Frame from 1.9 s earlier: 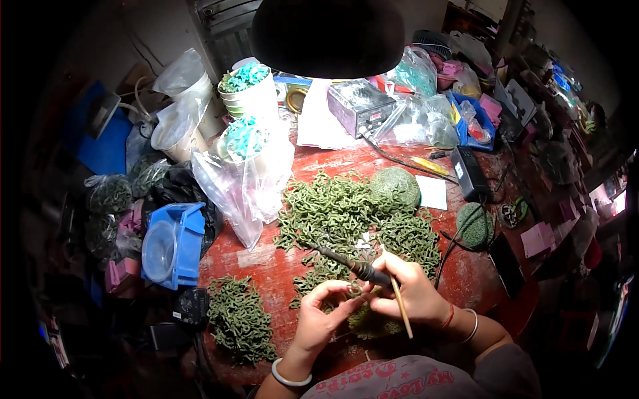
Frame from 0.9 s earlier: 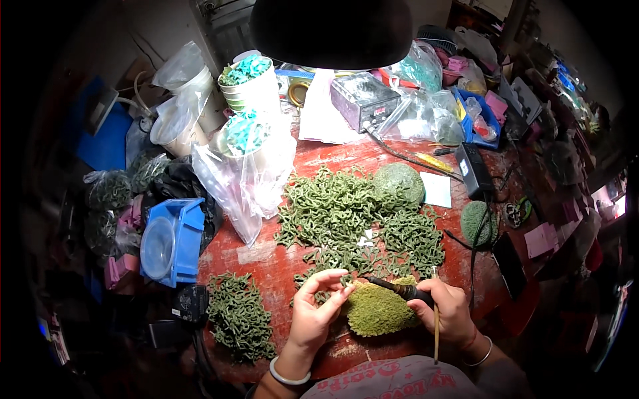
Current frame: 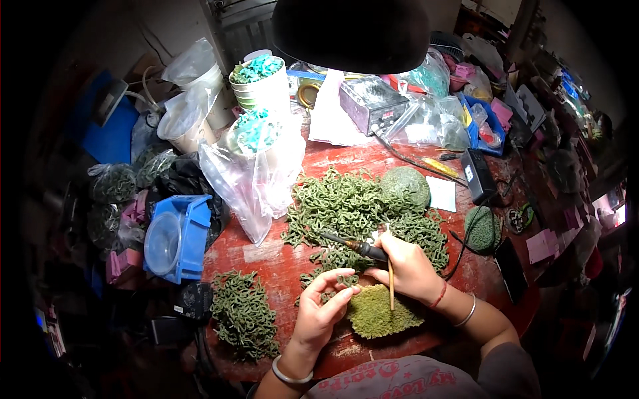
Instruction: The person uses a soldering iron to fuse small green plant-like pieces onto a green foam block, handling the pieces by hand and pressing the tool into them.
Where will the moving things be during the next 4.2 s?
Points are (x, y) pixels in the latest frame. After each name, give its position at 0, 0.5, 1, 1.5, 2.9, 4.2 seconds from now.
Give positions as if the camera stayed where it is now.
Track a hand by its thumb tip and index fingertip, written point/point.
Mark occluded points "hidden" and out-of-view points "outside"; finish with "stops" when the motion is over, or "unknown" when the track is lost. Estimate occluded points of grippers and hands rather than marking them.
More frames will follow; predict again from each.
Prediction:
black soldering iron: (364, 249) (384, 246) (375, 273) (401, 270) (406, 303) (369, 243)
thin wooden-handled brush: (390, 269) (410, 273) (405, 301) (434, 297) (436, 324) (394, 263)
left hand: (349, 291)/(350, 269) (354, 293)/(349, 270) (363, 301)/(359, 283) (359, 297)/(354, 288) (363, 301)/(358, 287) (354, 290)/(348, 295)
right hand: (369, 271)/(377, 249) (386, 269)/(392, 255) (367, 294)/(382, 278) (404, 286)/(411, 272) (407, 314)/(415, 299) (375, 260)/(378, 243)

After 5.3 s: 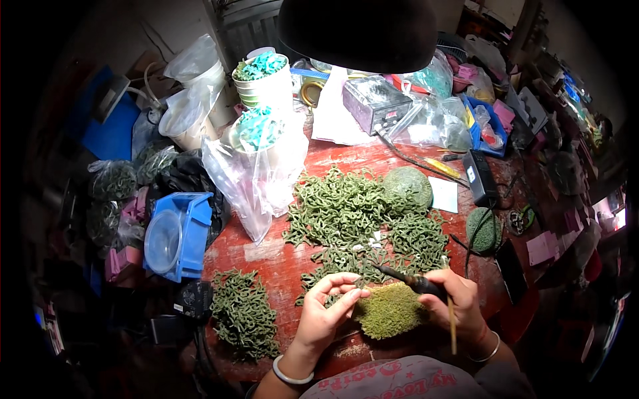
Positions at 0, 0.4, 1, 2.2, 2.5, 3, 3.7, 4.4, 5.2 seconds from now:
black soldering iron: (419, 283) (425, 296) (408, 286) (381, 288) (387, 242) (380, 244) (381, 242) (416, 283) (416, 298)
thin wooden-handled brush: (450, 305) (455, 316) (436, 311) (412, 307) (415, 269) (405, 267) (405, 267) (444, 305) (442, 321)
small green plant sprig: (359, 284) (356, 280) (355, 279) (368, 297) hidden hidden hidden hidden hidden
left hand: (356, 292)/(356, 279) (350, 290)/(355, 267) (346, 289)/(353, 268) (359, 300)/(368, 287) (359, 311)/(362, 294) (355, 297)/(349, 298) (355, 295)/(351, 293) (362, 298)/(356, 278) (360, 297)/(360, 279)
right hand: (417, 301)/(425, 283) (421, 309)/(434, 298) (406, 298)/(418, 289) (386, 297)/(392, 283) (397, 264)/(401, 248) (393, 263)/(396, 249) (397, 258)/(399, 244) (413, 300)/(425, 278) (413, 309)/(427, 299)

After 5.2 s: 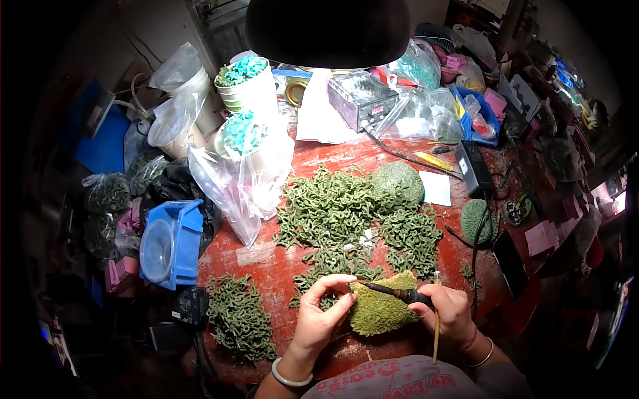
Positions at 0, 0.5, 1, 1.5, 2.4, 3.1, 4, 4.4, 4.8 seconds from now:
black soldering iron: (409, 296) (406, 297) (403, 251) (388, 251) (423, 294) (409, 298) (408, 300) (406, 243) (382, 237)
thin wooden-handled brush: (437, 318) (435, 318) (424, 275) (413, 276) (451, 313) (435, 321) (435, 321) (424, 269) (405, 261)
small green plant sprig: (352, 287) (352, 288) (339, 287) hidden hidden hidden hidden hidden hidden
right hand: (407, 307)/(421, 296) (405, 308)/(419, 297) (406, 269)/(415, 256) (395, 272)/(401, 256) (429, 306)/(437, 298) (408, 310)/(419, 298) (408, 311)/(419, 299) (408, 260)/(413, 249) (390, 252)/(394, 242)

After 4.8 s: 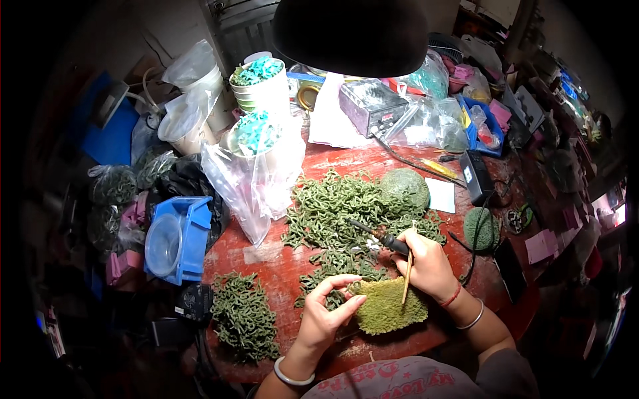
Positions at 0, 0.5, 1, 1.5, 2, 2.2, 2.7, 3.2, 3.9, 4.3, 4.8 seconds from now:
black soldering iron: (388, 240) (378, 284) (405, 278) (428, 291) (412, 302) (411, 301) (381, 248) (378, 266) (424, 298) (412, 301) (411, 301)
thin wooden-handled brush: (409, 264) (406, 301) (443, 304) (453, 317) (439, 324) (439, 323) (405, 269) (407, 289) (449, 312) (440, 323) (439, 323)
small green plant sprig: hidden (371, 299) (364, 292) (360, 291) (362, 291) (361, 291) hidden hidden hidden hidden hidden
left hand: (362, 301)/(357, 279) (366, 308)/(366, 289) (369, 304)/(367, 283) (363, 300)/(366, 282) (362, 301)/(366, 283) (362, 300)/(364, 283) (351, 294)/(348, 292) (351, 290)/(350, 287) (361, 301)/(359, 282) stops
right hand: (395, 256)/(400, 246) (380, 295)/(386, 281) (407, 297)/(419, 273) (425, 304)/(434, 292) (412, 313)/(422, 300) (410, 313)/(421, 301) (388, 264)/(395, 252) (384, 279)/(389, 267) (428, 309)/(437, 296) (412, 312)/(421, 300) (410, 312)/(419, 300)

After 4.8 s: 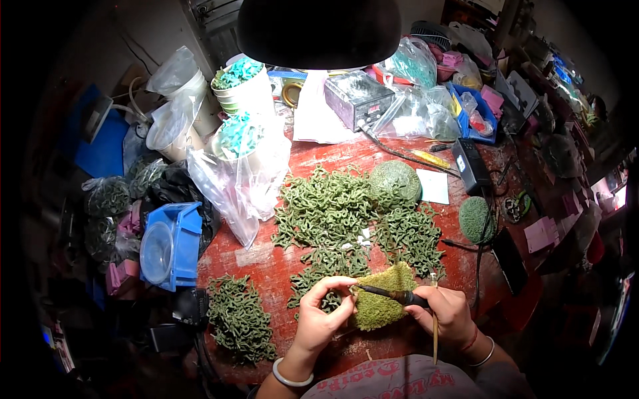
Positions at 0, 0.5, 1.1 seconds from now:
black soldering iron: (405, 297) (420, 275) (359, 243)
thin wooden-handled brush: (435, 319) (449, 302) (387, 264)
small green plant sprig: (352, 289) (351, 287) (340, 285)
left hand: (354, 297)/(354, 282) (354, 296)/(351, 276) (347, 296)/(342, 274)
right hand: (405, 309)/(415, 296) (420, 292)/(429, 283) (370, 265)/(374, 246)

